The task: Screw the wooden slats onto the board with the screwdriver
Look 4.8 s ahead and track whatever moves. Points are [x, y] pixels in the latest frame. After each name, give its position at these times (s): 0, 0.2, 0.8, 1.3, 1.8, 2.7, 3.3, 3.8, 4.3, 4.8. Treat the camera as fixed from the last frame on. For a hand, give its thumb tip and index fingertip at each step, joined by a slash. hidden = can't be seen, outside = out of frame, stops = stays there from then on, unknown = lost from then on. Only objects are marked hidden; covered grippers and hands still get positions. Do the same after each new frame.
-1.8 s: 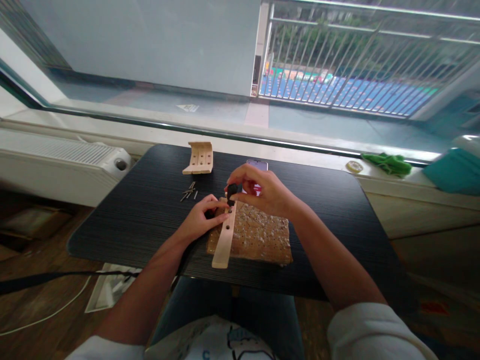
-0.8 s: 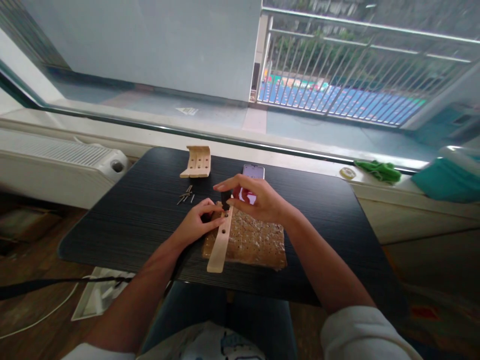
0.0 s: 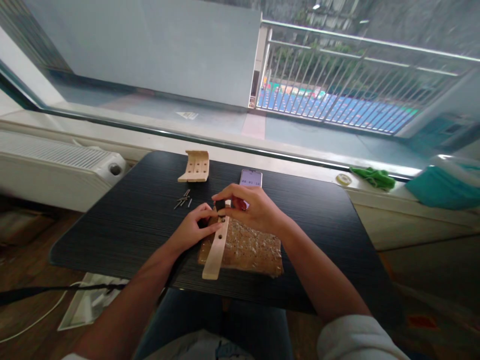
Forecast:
right hand: [218, 211]/[212, 200] [217, 211]/[214, 200] [220, 200]/[215, 191] [216, 204]/[213, 194] [227, 203]/[212, 196] [220, 203]/[221, 194] [226, 204]/[218, 198] [224, 205]/[215, 194] [220, 204]/[222, 195] [218, 205]/[219, 196]

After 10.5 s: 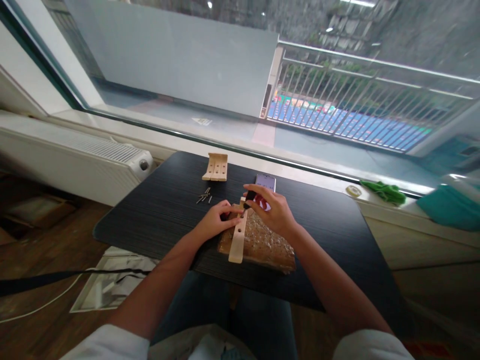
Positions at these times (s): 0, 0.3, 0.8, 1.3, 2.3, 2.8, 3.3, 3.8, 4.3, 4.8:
black-handled screwdriver: [250, 197] [272, 189] [286, 200] [289, 201] [289, 201] [288, 201] [289, 200] [288, 201] [288, 202] [285, 203]
small metal screw: hidden hidden hidden hidden hidden hidden hidden [191, 184] [220, 200] [233, 210]
left hand: [241, 220]/[244, 214] [240, 220]/[244, 214] [241, 219]/[245, 214] [231, 209]/[232, 212] [199, 200]/[198, 201] [198, 199]/[199, 200] [197, 196]/[198, 198] [193, 190]/[193, 185] [223, 203]/[220, 202] [233, 212]/[236, 212]
right hand: [247, 202]/[242, 189] [273, 188]/[278, 176] [300, 196]/[298, 191] [302, 199]/[301, 194] [300, 199]/[301, 194] [300, 199]/[301, 194] [301, 199]/[301, 194] [300, 199]/[301, 194] [297, 199]/[300, 194] [294, 199]/[296, 193]

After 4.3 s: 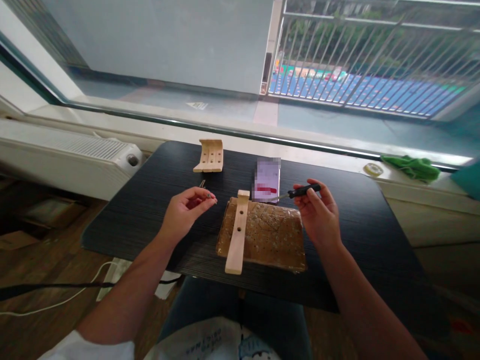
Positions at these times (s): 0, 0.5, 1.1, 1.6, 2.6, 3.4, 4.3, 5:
small metal screw: [212, 197] [230, 207] [232, 217] [237, 221] [239, 225] stops
left hand: [216, 201]/[212, 199] [230, 209]/[233, 208] [233, 218]/[235, 217] [238, 220]/[239, 222] [238, 224]/[241, 226] stops

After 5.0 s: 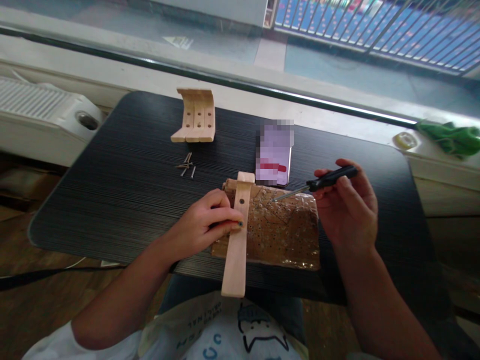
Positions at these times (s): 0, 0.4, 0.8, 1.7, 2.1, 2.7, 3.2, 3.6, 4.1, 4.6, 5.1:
black-handled screwdriver: [316, 185] [316, 185] [316, 185] [269, 227] [255, 229] [251, 227] [252, 222] [249, 224] [240, 231] [242, 245] [250, 239]
right hand: [336, 177]/[339, 163] [337, 176]/[340, 162] [336, 178]/[339, 163] [278, 230]/[270, 195] [260, 234]/[242, 209] [246, 239]/[239, 220] [246, 232]/[237, 212] [254, 233]/[230, 198] [257, 231]/[216, 196] [255, 247]/[205, 225] [258, 241]/[215, 216]

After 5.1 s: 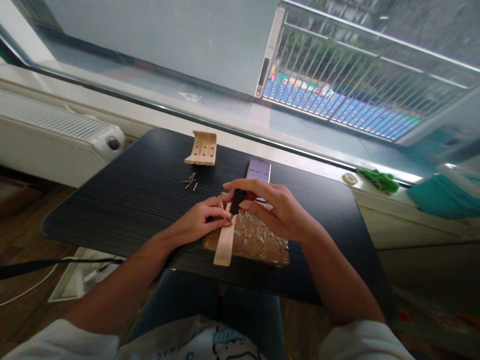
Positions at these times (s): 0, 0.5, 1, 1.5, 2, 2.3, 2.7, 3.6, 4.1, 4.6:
right hand: [241, 203]/[221, 190] [238, 204]/[227, 189] [236, 205]/[231, 191] [235, 205]/[236, 192] [232, 206]/[239, 193] [234, 203]/[240, 194] [231, 213]/[228, 195] [246, 200]/[232, 184] [241, 203]/[236, 185] [237, 205]/[240, 187]

